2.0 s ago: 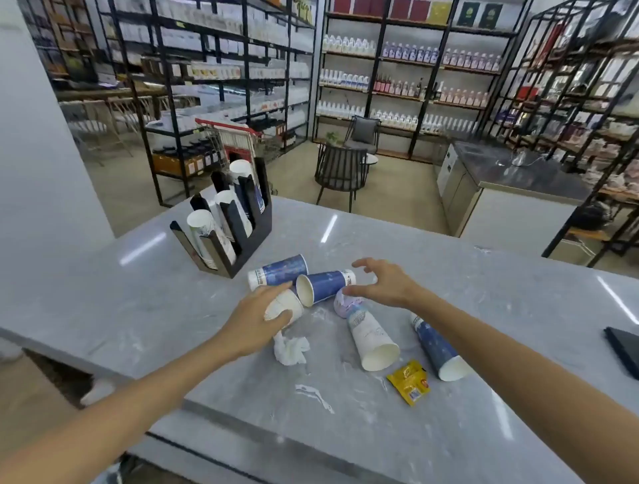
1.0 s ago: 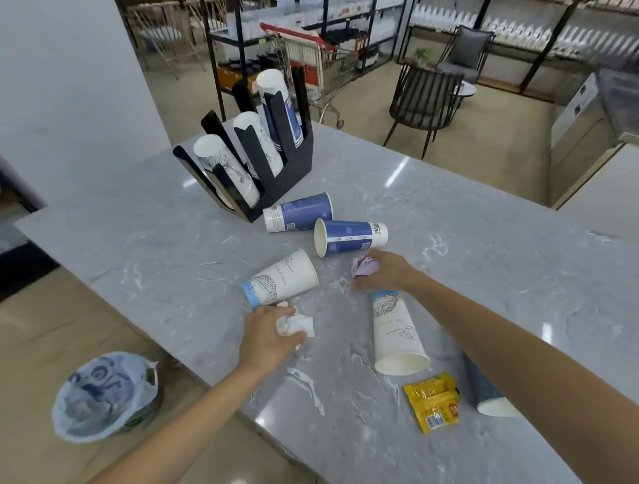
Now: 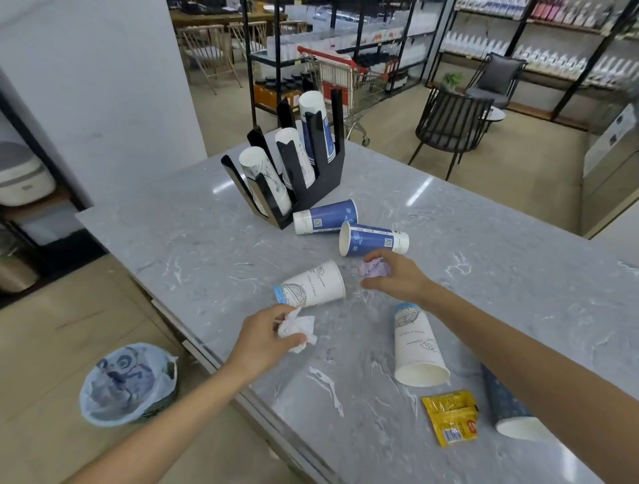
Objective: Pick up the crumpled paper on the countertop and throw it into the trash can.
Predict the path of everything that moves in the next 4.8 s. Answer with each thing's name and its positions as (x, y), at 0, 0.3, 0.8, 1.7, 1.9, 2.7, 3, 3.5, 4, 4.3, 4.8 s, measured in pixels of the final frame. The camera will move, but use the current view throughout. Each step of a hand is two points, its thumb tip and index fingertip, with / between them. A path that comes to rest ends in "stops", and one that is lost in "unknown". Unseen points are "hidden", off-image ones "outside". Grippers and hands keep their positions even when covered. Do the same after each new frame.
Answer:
white crumpled paper: (299, 328) (262, 321) (142, 314) outside outside (97, 394) (118, 391) (109, 383) (109, 383) hidden hidden
purple crumpled paper: (374, 268) (345, 266) (247, 263) (55, 316) (72, 334) (138, 379) (142, 386) (136, 387) (136, 387) hidden hidden
left hand: (304, 340)/(300, 317) (268, 332)/(266, 309) (152, 322)/(152, 301) outside outside (94, 400)/(95, 391) (116, 396)/(115, 387) (105, 394)/(106, 382) (66, 383)/(72, 365) (52, 380)/(60, 357) (70, 352)/(88, 327)
right hand: (363, 285)/(365, 263) (335, 284)/(337, 263) (240, 283)/(236, 259) (46, 330)/(48, 317) (61, 347)/(63, 339) (128, 387)/(136, 373) (134, 394)/(141, 377) (122, 390)/(128, 371) (94, 373)/(104, 348) (83, 371)/(97, 339) (102, 355)/(122, 324)

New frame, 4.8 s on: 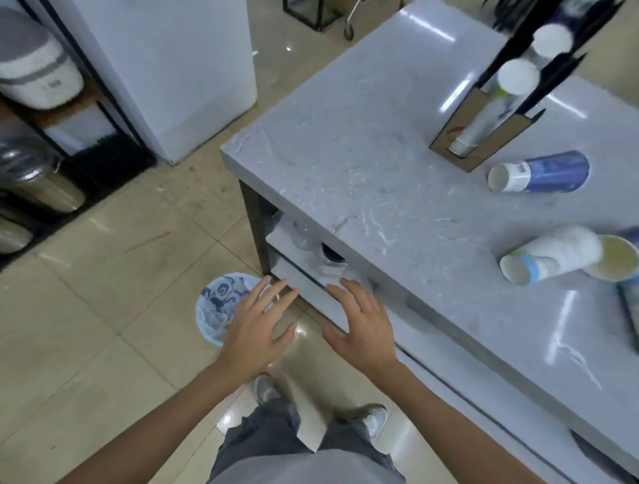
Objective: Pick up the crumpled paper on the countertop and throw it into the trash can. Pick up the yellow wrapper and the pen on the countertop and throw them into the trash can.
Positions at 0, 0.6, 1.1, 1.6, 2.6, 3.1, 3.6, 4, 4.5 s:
left hand: (294, 323)/(294, 293) (457, 338)/(477, 311) outside outside outside outside outside outside outside
right hand: (326, 326)/(332, 290) (491, 365)/(518, 337) outside outside outside outside outside outside outside

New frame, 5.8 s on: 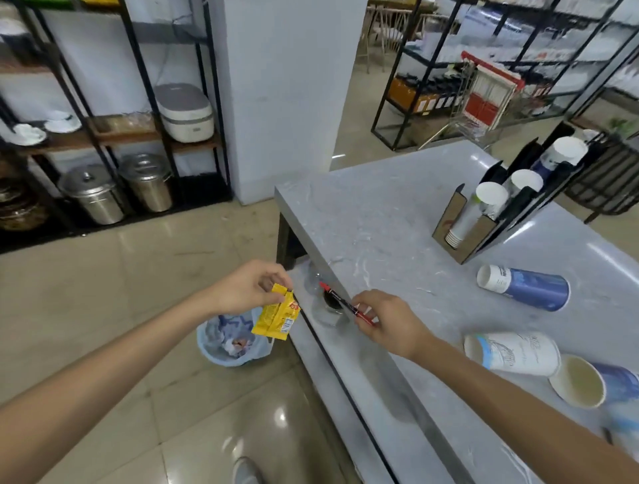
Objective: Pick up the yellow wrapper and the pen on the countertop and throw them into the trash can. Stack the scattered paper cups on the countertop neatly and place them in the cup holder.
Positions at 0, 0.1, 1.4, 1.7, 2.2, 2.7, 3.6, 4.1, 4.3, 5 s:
yellow wrapper: (277, 313) (260, 316) (208, 368) (213, 368) (222, 363) (227, 341) stops
red and black pen: (346, 303) (326, 302) (246, 311) (243, 323) (238, 332) (241, 321) (241, 321) (241, 321) hidden hidden
left hand: (285, 299)/(290, 290) (263, 300)/(269, 292) (199, 324)/(203, 320) (206, 328)/(206, 326) (211, 331)/(211, 330) (219, 329)/(218, 325) (204, 304)/(214, 292) (226, 297)/(238, 287) (242, 301)/(255, 290) (344, 338)/(368, 321)
right hand: (360, 319)/(354, 307) (340, 320)/(334, 306) (248, 317)/(250, 316) (243, 328)/(245, 327) (239, 337)/(241, 337) (244, 339)/(248, 338) (241, 304)/(249, 297) (254, 305)/(265, 296) (268, 318)/(282, 305) (377, 380)/(401, 359)

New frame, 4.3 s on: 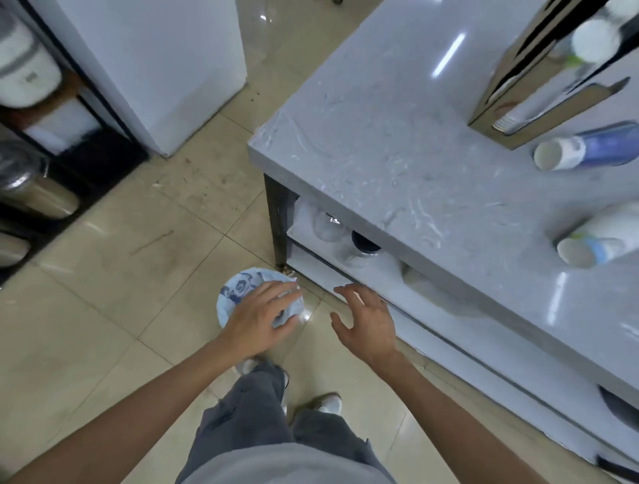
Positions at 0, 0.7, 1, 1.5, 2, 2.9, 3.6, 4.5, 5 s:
white paper cup with blue base: (602, 237) (602, 237) (602, 237) (602, 237) (596, 237) outside outside (542, 191) (547, 196)
white paper cup with blue base: hidden outside outside outside outside outside outside (578, 167) (584, 175)
left hand: (296, 316)/(300, 293) (476, 330)/(498, 298) (564, 317)/(565, 288) (628, 286)/(636, 233) (592, 272)/(618, 220) outside outside (573, 214)/(556, 172) (526, 207)/(541, 160)
right hand: (334, 317)/(339, 294) (533, 357)/(551, 323) (634, 367)/outside outside outside outside outside (625, 194)/(635, 120) (623, 206)/(631, 126)

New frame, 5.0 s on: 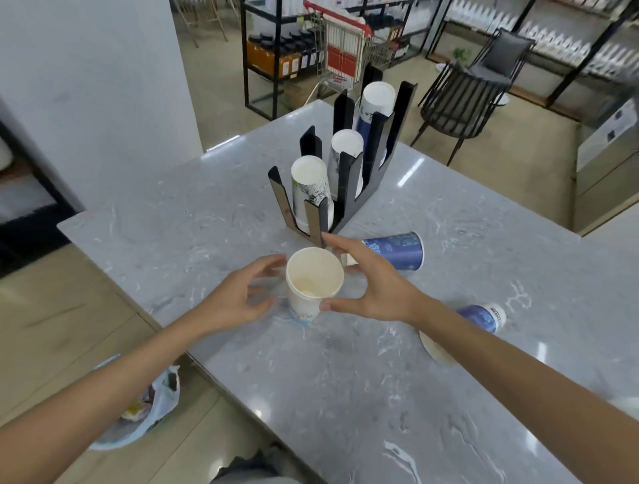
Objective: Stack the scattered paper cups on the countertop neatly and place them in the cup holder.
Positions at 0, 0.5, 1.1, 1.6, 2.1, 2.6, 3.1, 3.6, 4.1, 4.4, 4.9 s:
blue paper cup: (387, 252) (387, 252) (390, 253) (389, 253) (414, 250) (450, 275) (473, 314) (541, 349) (574, 366) (570, 378) (563, 378)
blue paper cup: (473, 321) (473, 321) (456, 329) (460, 329) (506, 326) (513, 325) (513, 342) (579, 381) (597, 389) (588, 397) (572, 391)
left hand: (275, 300)/(285, 258) (334, 229)/(360, 208) (389, 275)/(397, 232) (374, 271)/(389, 241) (393, 255)/(437, 233) (421, 283)/(487, 255) (442, 319)/(499, 283) (503, 350)/(571, 321) (544, 374)/(598, 344) (542, 390)/(588, 358) (535, 389)/(581, 357)
right hand: (321, 304)/(327, 234) (409, 290)/(437, 244) (467, 306)/(499, 340) (451, 324)/(475, 345) (527, 362)/(542, 330) (545, 371)/(575, 313) (498, 374)/(525, 304) (571, 417)/(606, 344) outside outside outside

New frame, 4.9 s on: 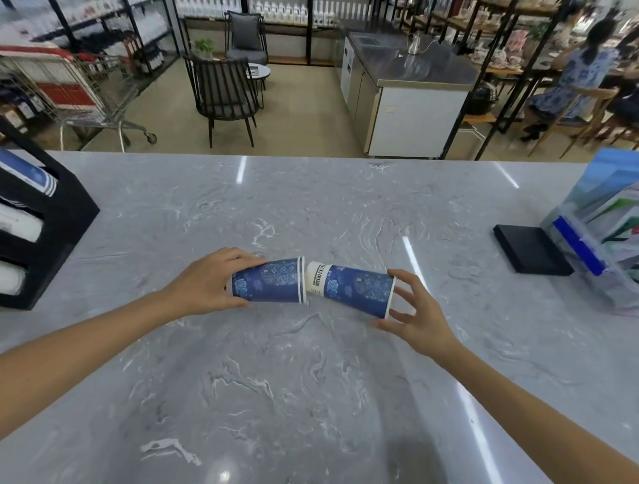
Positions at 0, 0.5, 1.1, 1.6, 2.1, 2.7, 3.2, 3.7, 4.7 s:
blue paper cup: (265, 280) (258, 279) (254, 278) (187, 296) (106, 295) (135, 324) (129, 325) (122, 331) (122, 331)
blue paper cup: (303, 280) (300, 277) (296, 270) (227, 281) (104, 272) (110, 309) (100, 311) (73, 312) (5, 315)
blue paper cup: (351, 287) (326, 274) (303, 270) (238, 279) (131, 258) (117, 288) (112, 288) (125, 286) (125, 286)
left hand: (250, 303)/(265, 257) (241, 297)/(255, 252) (239, 298)/(242, 255) (173, 320)/(166, 275) (111, 326)/(79, 276) (131, 343)/(106, 311) (115, 353)/(83, 309) outside outside
right hand: (372, 324)/(387, 275) (344, 304)/(345, 243) (294, 308)/(289, 235) (233, 318)/(214, 248) (116, 295)/(76, 236) (90, 328)/(50, 267) (77, 325)/(53, 263) outside outside

